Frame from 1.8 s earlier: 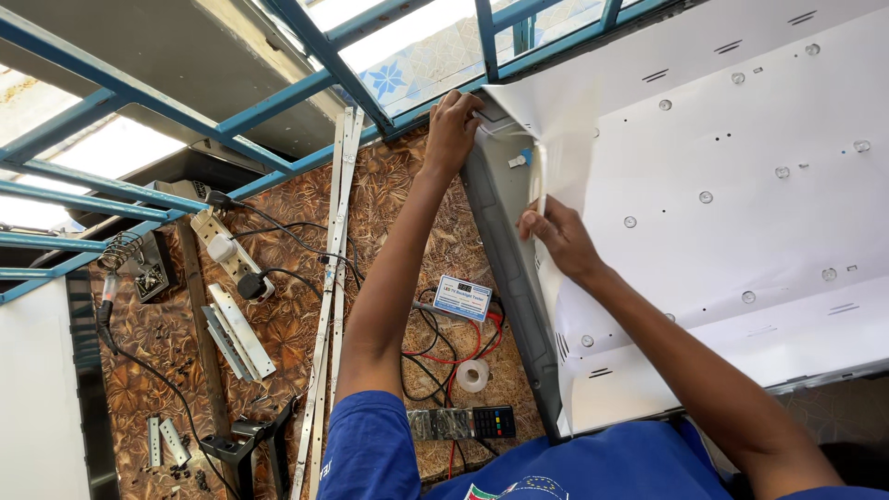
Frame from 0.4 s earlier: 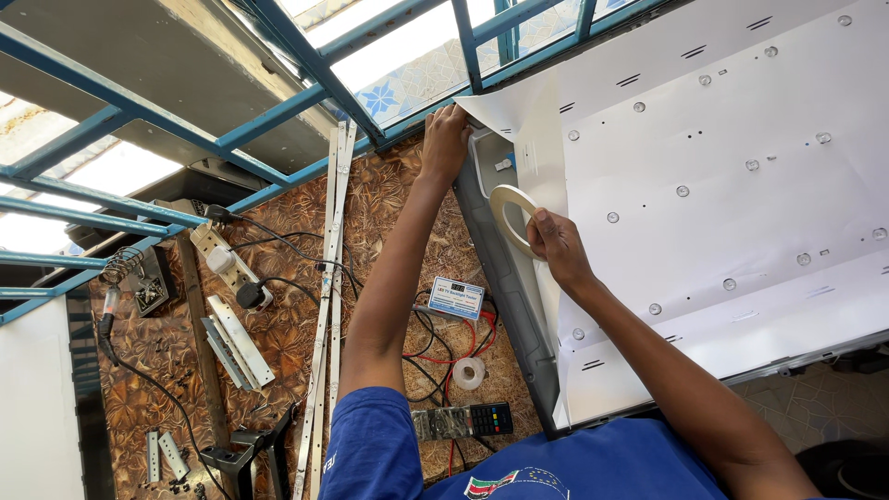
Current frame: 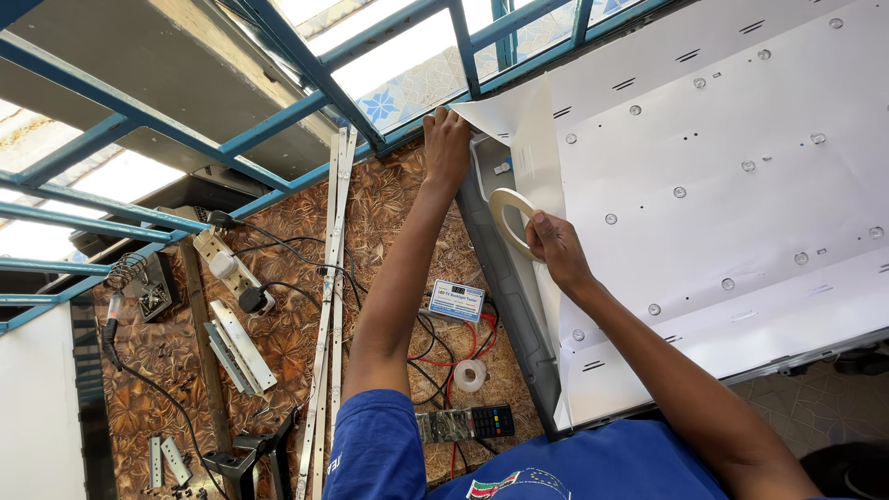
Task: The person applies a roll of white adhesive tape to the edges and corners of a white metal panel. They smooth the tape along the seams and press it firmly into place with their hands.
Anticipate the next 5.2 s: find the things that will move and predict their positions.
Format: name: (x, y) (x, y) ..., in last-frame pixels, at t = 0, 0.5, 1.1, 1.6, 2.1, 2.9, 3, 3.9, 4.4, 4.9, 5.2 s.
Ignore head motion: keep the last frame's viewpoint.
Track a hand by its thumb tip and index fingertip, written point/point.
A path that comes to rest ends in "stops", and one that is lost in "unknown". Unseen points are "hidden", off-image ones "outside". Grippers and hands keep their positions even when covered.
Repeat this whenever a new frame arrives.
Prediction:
large white adhesive tape roll: (518, 225) (518, 226) (523, 225) (522, 227) (522, 226) (524, 228) (524, 231) (528, 250) (529, 258) (526, 260) (526, 268)
left hand: (470, 138)/(465, 127) (473, 139)/(468, 125) (458, 122)/(458, 105) (468, 138)/(470, 118) (469, 135)/(471, 122) (465, 135)/(438, 106) (462, 137)/(440, 110) (466, 144)/(413, 111) (473, 156)/(413, 129) (472, 201)/(477, 175) (473, 202)/(479, 177)
right hand: (538, 209)/(526, 245) (538, 209)/(526, 246) (543, 209)/(532, 246) (541, 209)/(531, 246) (539, 210)/(531, 247) (540, 211)/(531, 249) (539, 213)/(530, 252) (525, 251)/(512, 256) (520, 257)/(514, 256) (517, 265)/(513, 259) (520, 270)/(510, 263)

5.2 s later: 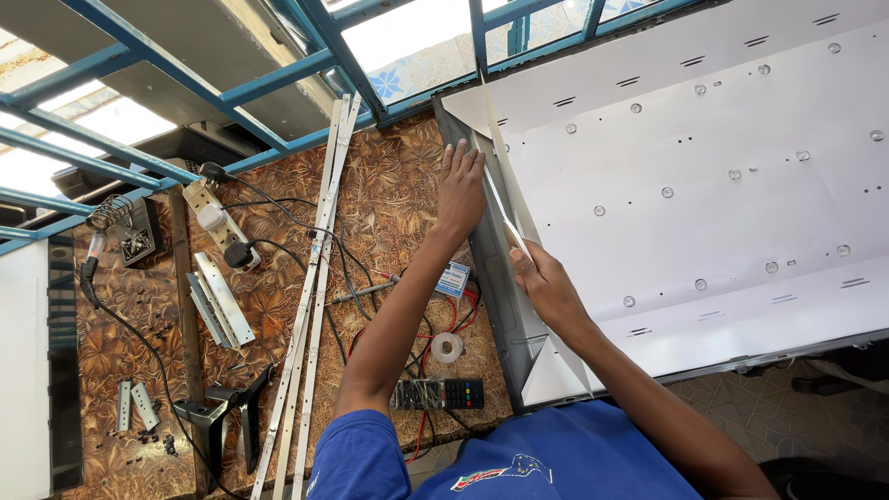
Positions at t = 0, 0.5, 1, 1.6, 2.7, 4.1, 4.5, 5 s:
large white adhesive tape roll: (521, 244) (521, 252) (528, 256) (533, 261) (547, 305) (557, 354) (560, 360) (570, 365)
left hand: (474, 182)/(483, 157) (477, 184)/(483, 160) (484, 199)/(489, 171) (486, 228)/(496, 182) (521, 291)/(517, 242) (522, 347)/(532, 306) (523, 359)/(535, 319) (515, 364)/(530, 322)
right hand: (515, 245)/(505, 240) (515, 254)/(504, 250) (522, 257)/(514, 253) (535, 279)/(533, 252) (553, 331)/(550, 288) (559, 381)/(550, 333) (565, 384)/(562, 337) (579, 395)/(579, 352)

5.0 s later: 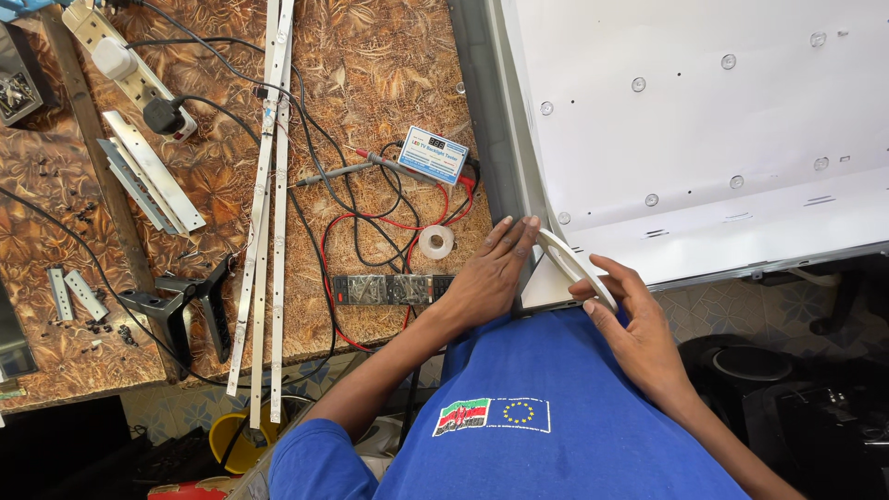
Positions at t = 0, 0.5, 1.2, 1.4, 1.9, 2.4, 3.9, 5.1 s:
large white adhesive tape roll: (578, 272) (573, 268) (586, 276) (586, 271) (555, 265) (583, 316) (590, 345) (580, 340)
left hand: (511, 265)/(534, 221) (526, 298)/(530, 262) (550, 292)/(548, 256) (566, 297)/(560, 267) (607, 312)/(605, 287) (522, 364)/(560, 365) (542, 330)/(526, 276) (542, 321)/(547, 305)
right hand: (585, 305)/(590, 258) (597, 299)/(589, 261) (596, 287)/(597, 244) (588, 283)/(589, 240) (553, 260)/(549, 230) (590, 307)/(574, 282) (591, 347)/(581, 318) (578, 349)/(571, 318)

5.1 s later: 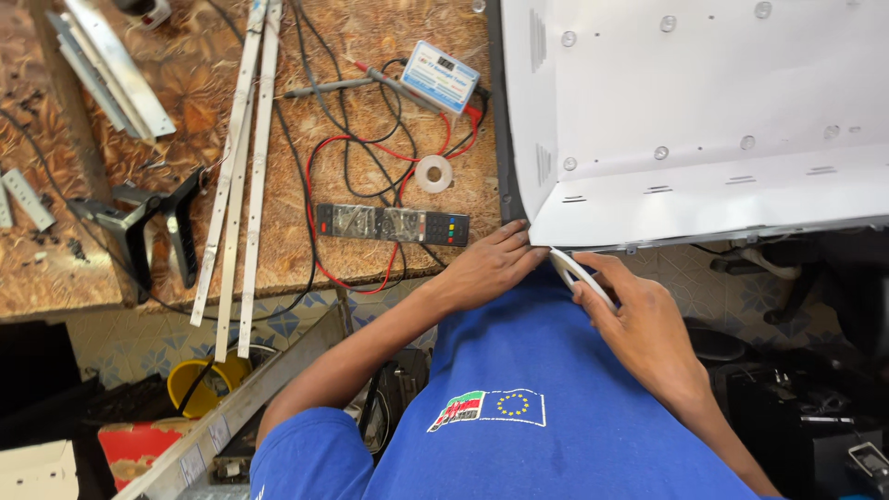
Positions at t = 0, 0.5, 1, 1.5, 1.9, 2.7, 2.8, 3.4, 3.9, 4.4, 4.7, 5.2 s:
large white adhesive tape roll: (582, 282) (550, 282) (557, 298) (561, 297) (560, 296) (601, 281) (615, 270) (616, 258) (614, 260) (613, 260) (613, 264) (590, 258)
white perforated reflector sheet: (720, 100) (720, 100) (763, 82) (766, 74) (757, 73) (770, 60) (774, 56) (766, 18) (775, 21) (787, 19) (787, 21) (706, 69)
left hand: (541, 264)/(548, 249) (537, 263)/(546, 237) (557, 271)/(553, 243) (554, 265)/(552, 241) (553, 265)/(552, 240) (595, 253)/(599, 218) (606, 248)/(603, 219) (610, 243)/(600, 215) (608, 241)/(599, 213) (607, 242)/(596, 217) (605, 243)/(596, 220) (564, 264)/(573, 252)
right hand: (579, 291)/(575, 260) (532, 299)/(531, 249) (505, 176)/(531, 112) (624, 151)/(647, 100) (639, 150)/(654, 115) (639, 151)/(669, 118) (640, 147)/(683, 104) (498, 94)/(485, 90) outside outside outside (515, 42)/(522, 34)

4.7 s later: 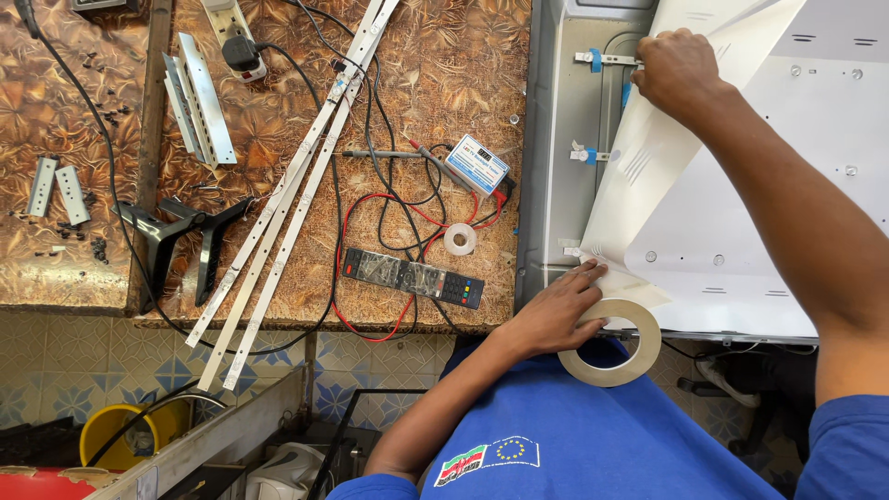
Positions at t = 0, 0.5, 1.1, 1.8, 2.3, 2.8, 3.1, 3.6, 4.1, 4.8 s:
large white adhesive tape roll: (610, 343) (592, 333) (584, 364) (578, 364) (574, 365) (573, 353) (568, 345) (564, 346) (564, 347) (568, 352)
white perforated reflector sheet: (750, 172) (719, 177) (719, 177) (719, 177) (719, 177) (719, 177) (737, 193) (730, 189) (738, 187) (724, 215)
left hand: (604, 323)/(596, 302) (568, 336)/(578, 326) (569, 351)/(574, 347) (565, 353)/(567, 351) (564, 353)/(564, 349) (564, 347)/(563, 346) (555, 342)/(561, 341) (550, 346)/(569, 339) (548, 346)/(564, 344) (554, 348)/(569, 349)
right hand: (636, 73)/(647, 68) (549, 150)/(556, 145) (602, 352)/(594, 349) (597, 346)/(579, 340) (587, 363)/(563, 326) (591, 332)/(578, 316) (571, 304)/(565, 307) (566, 320)/(568, 324) (564, 318)/(584, 333) (570, 336)/(577, 344)

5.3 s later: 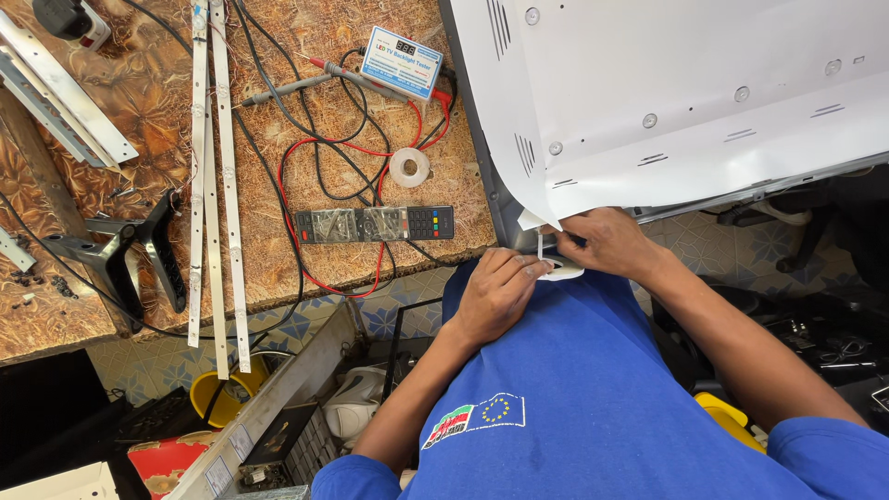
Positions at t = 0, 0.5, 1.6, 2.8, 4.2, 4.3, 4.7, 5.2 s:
large white adhesive tape roll: (549, 269) (549, 270) (535, 274) (309, 185) (314, 160) (323, 167) stops
white perforated reflector sheet: (686, 83) (686, 84) (680, 86) (624, 63) (654, 105) (651, 111) (649, 131) (648, 136)
left hand: (535, 270)/(551, 266) (538, 270)/(556, 268) (508, 276)/(520, 270) (327, 201)/(317, 196) (333, 205)/(335, 174) (365, 206)/(370, 179) (460, 247)/(460, 238) (533, 244)/(546, 229)
right hand: (554, 236)/(573, 243) (560, 236)/(576, 241) (558, 231)/(573, 239) (552, 225)/(568, 238) (559, 225)/(558, 224) (559, 226)/(556, 222) (559, 228)/(553, 227) (553, 222)/(559, 228)

